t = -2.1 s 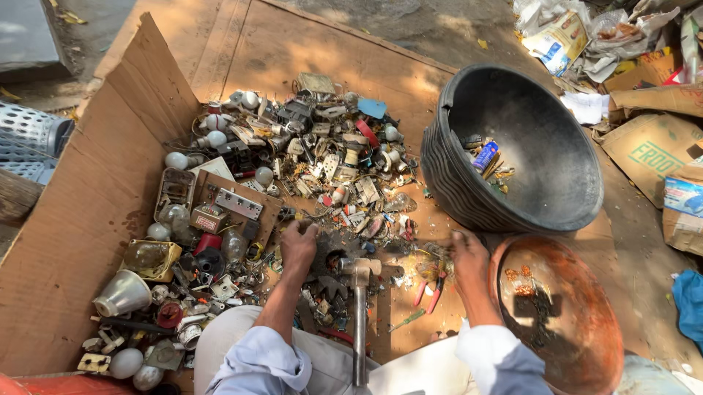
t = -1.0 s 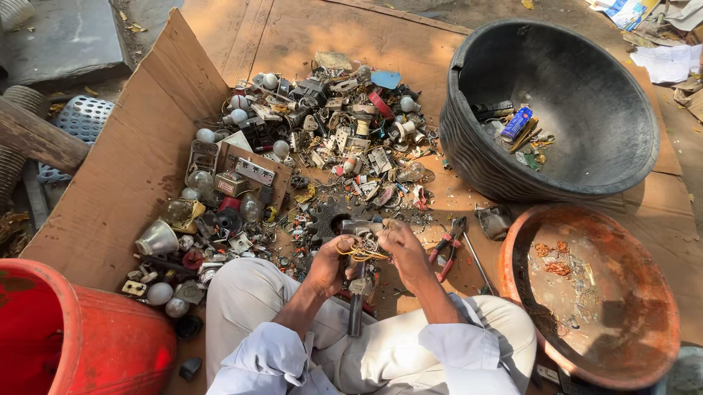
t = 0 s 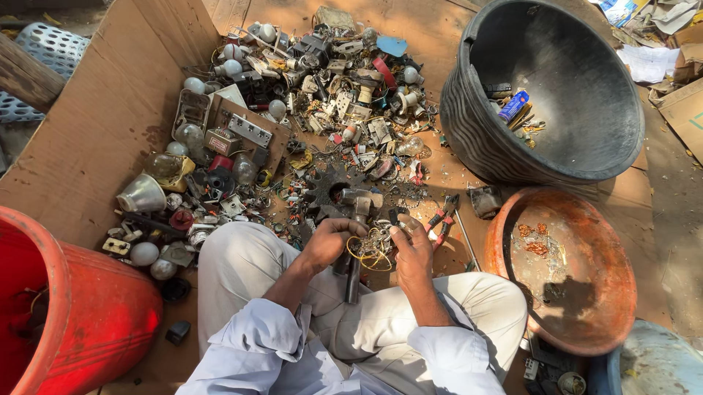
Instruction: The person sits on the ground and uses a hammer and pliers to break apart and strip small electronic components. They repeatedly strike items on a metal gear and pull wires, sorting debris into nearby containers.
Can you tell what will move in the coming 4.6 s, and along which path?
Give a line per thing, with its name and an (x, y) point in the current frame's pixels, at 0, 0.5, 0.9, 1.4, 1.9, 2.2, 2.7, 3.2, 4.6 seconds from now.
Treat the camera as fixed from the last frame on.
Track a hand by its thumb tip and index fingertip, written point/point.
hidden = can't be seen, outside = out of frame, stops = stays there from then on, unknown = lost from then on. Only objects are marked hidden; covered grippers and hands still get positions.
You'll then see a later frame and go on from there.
tangled bundle of yellow and white wires: (373, 246) (372, 236) (369, 236) (355, 236) (358, 235) (369, 242) (365, 226) (364, 237) (370, 225)
left hand: (356, 236)/(365, 235) (362, 237)/(361, 231) (353, 213)/(357, 218) (344, 207)/(350, 207) (348, 207)/(351, 209) (358, 222)/(361, 219) (352, 214)/(351, 213) (363, 224)/(365, 219) (355, 222)/(362, 217)
right hand: (395, 231)/(402, 217) (389, 227)/(398, 214) (384, 236)/(397, 210) (380, 235)/(386, 219) (372, 238)/(375, 222) (387, 225)/(386, 218) (392, 228)/(385, 227) (377, 231)/(373, 224) (375, 236)/(370, 231)

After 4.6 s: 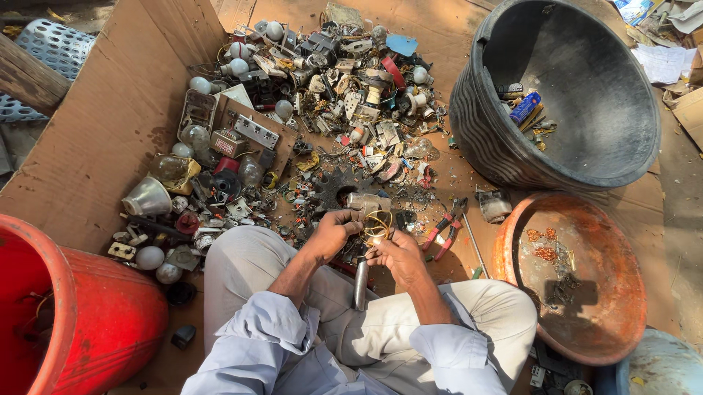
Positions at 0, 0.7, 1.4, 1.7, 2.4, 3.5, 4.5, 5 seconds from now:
tangled bundle of yellow and white wires: (376, 228) (375, 222) (365, 214) (339, 206) (317, 180) (321, 199) hidden hidden
small component with a yellow wire loop: hidden hidden (356, 252) (362, 264) (354, 343) (360, 258) (366, 233) (369, 237)
left hand: (360, 226)/(367, 220) (361, 221)/(363, 216) (339, 204)/(354, 204) (313, 195)/(324, 195) (290, 174)/(300, 184) (281, 160)/(296, 168) (356, 231)/(348, 233) (363, 241)/(349, 244)
right hand: (380, 240)/(375, 234) (392, 230)/(397, 218) (347, 259)/(352, 235) (348, 271)/(356, 274) (368, 310)/(375, 306) (370, 257)/(360, 261) (380, 251)/(380, 243) (378, 243)/(372, 251)

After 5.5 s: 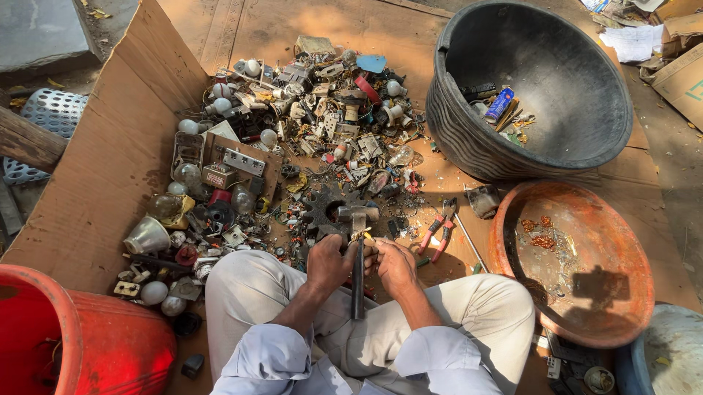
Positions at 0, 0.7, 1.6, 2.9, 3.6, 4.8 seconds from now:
small component with a yellow wire loop: (361, 238) (363, 239) (359, 230) (362, 245) (311, 201) (328, 223)
left hand: (355, 244)/(341, 251) (359, 247)/(343, 250) (351, 240)/(352, 248) (347, 231)/(349, 231) (304, 204)/(306, 201) (306, 201)/(316, 212)
right hand: (382, 243)/(367, 242) (369, 246)/(370, 241) (378, 249)/(377, 236) (394, 233)/(393, 222) (374, 296)/(375, 295) (436, 259)/(442, 230)

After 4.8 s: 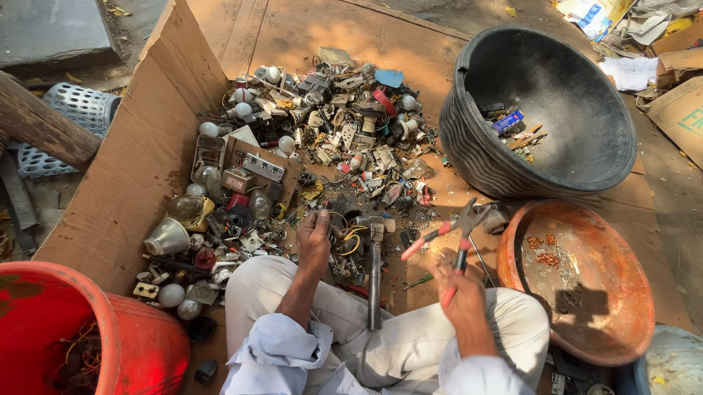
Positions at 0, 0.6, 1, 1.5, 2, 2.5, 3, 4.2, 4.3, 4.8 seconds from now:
red-handled pliers: (453, 234) (381, 287) (385, 280) (392, 285) (390, 284) (378, 297) (368, 310) stops
tangled bundle of yellow and white wires: hidden hidden hidden hidden hidden hidden hidden (327, 250) (332, 257) (345, 209)
small component with a yellow wire loop: (345, 235) (360, 221) (376, 241) (383, 246) (391, 259) (353, 256) (378, 266) hidden hidden hidden
left hand: (324, 211)/(333, 223) (359, 240)/(359, 236) (365, 252)/(367, 248) (374, 258)/(375, 256) (373, 254)/(375, 255) (321, 215)/(327, 224) (380, 275)/(382, 263) (316, 210)/(323, 220) (309, 211)/(320, 220) (321, 217)/(332, 206)
right hand: (448, 274)/(453, 246) (393, 326)/(374, 301) (389, 315)/(369, 280) (375, 297)/(370, 291) (369, 293)/(366, 299) (378, 319)/(366, 312) (382, 283)/(384, 264) (359, 280)/(368, 253) (339, 274)/(345, 251) (352, 219)/(353, 222)

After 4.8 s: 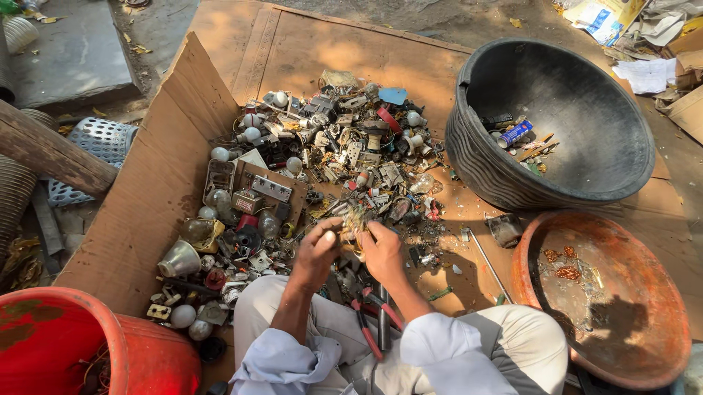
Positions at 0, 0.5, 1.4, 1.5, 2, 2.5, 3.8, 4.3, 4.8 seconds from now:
tangled bundle of yellow and white wires: (354, 223) (375, 259) (387, 272) (386, 272) (386, 273) (391, 279) stops
left hand: (330, 232)/(340, 220) (371, 265)/(365, 255) (380, 281)/(376, 268) (380, 280)/(376, 268) (384, 280)/(384, 272) (386, 281)/(387, 278) (387, 281)/(392, 270) (375, 263)/(378, 268) (373, 278)/(382, 273)
right hand: (362, 233)/(363, 235) (388, 276)/(397, 261) (408, 285)/(415, 272) (407, 285)/(414, 280) (400, 288)/(401, 279) (405, 285)/(407, 282) (411, 277)/(410, 277) (387, 290)/(389, 276) (399, 281)/(393, 269)

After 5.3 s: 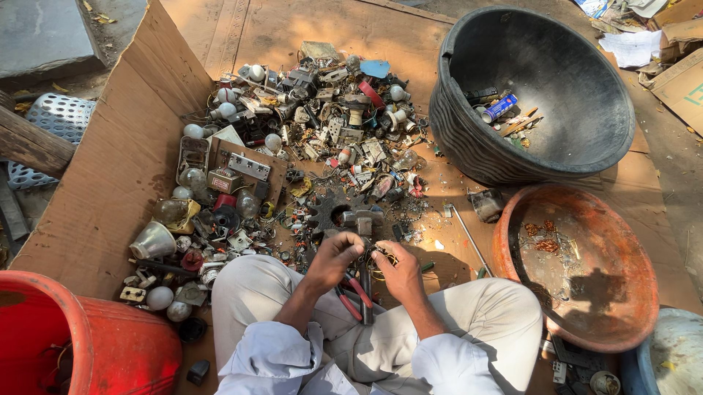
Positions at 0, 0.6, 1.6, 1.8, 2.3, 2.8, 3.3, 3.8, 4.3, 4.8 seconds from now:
left hand: (364, 248)/(364, 249) (361, 243)/(360, 247) (345, 237)/(347, 242) (345, 234)/(351, 238) (347, 236)/(354, 239) (354, 242)/(358, 241) (353, 243)/(356, 243) (350, 241)/(353, 242) (360, 247)/(359, 245) (346, 240)/(343, 233)
right hand: (375, 253)/(379, 245) (377, 249)/(379, 250) (360, 263)/(368, 264) (365, 260)/(369, 261) (370, 259)/(372, 259) (370, 259)/(372, 260) (369, 260)/(371, 260) (372, 256)/(374, 255) (375, 252)/(376, 251) (377, 254)/(379, 253)

